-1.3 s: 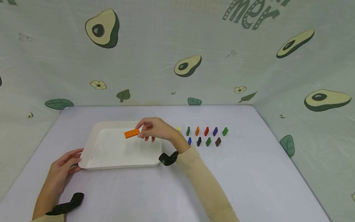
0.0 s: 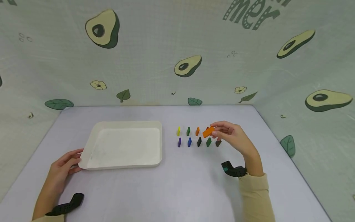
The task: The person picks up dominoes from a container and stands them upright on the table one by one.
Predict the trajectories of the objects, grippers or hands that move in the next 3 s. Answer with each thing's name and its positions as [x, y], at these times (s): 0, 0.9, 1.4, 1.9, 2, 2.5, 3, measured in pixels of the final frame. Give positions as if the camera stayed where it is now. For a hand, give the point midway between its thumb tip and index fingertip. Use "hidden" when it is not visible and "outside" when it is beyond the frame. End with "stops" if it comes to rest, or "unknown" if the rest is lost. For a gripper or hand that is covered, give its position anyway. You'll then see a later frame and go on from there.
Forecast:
orange domino: [209, 132] [231, 136] [229, 140] [228, 141] [228, 141] [228, 142] hidden
right hand: [214, 130] [234, 135] [233, 139] stops

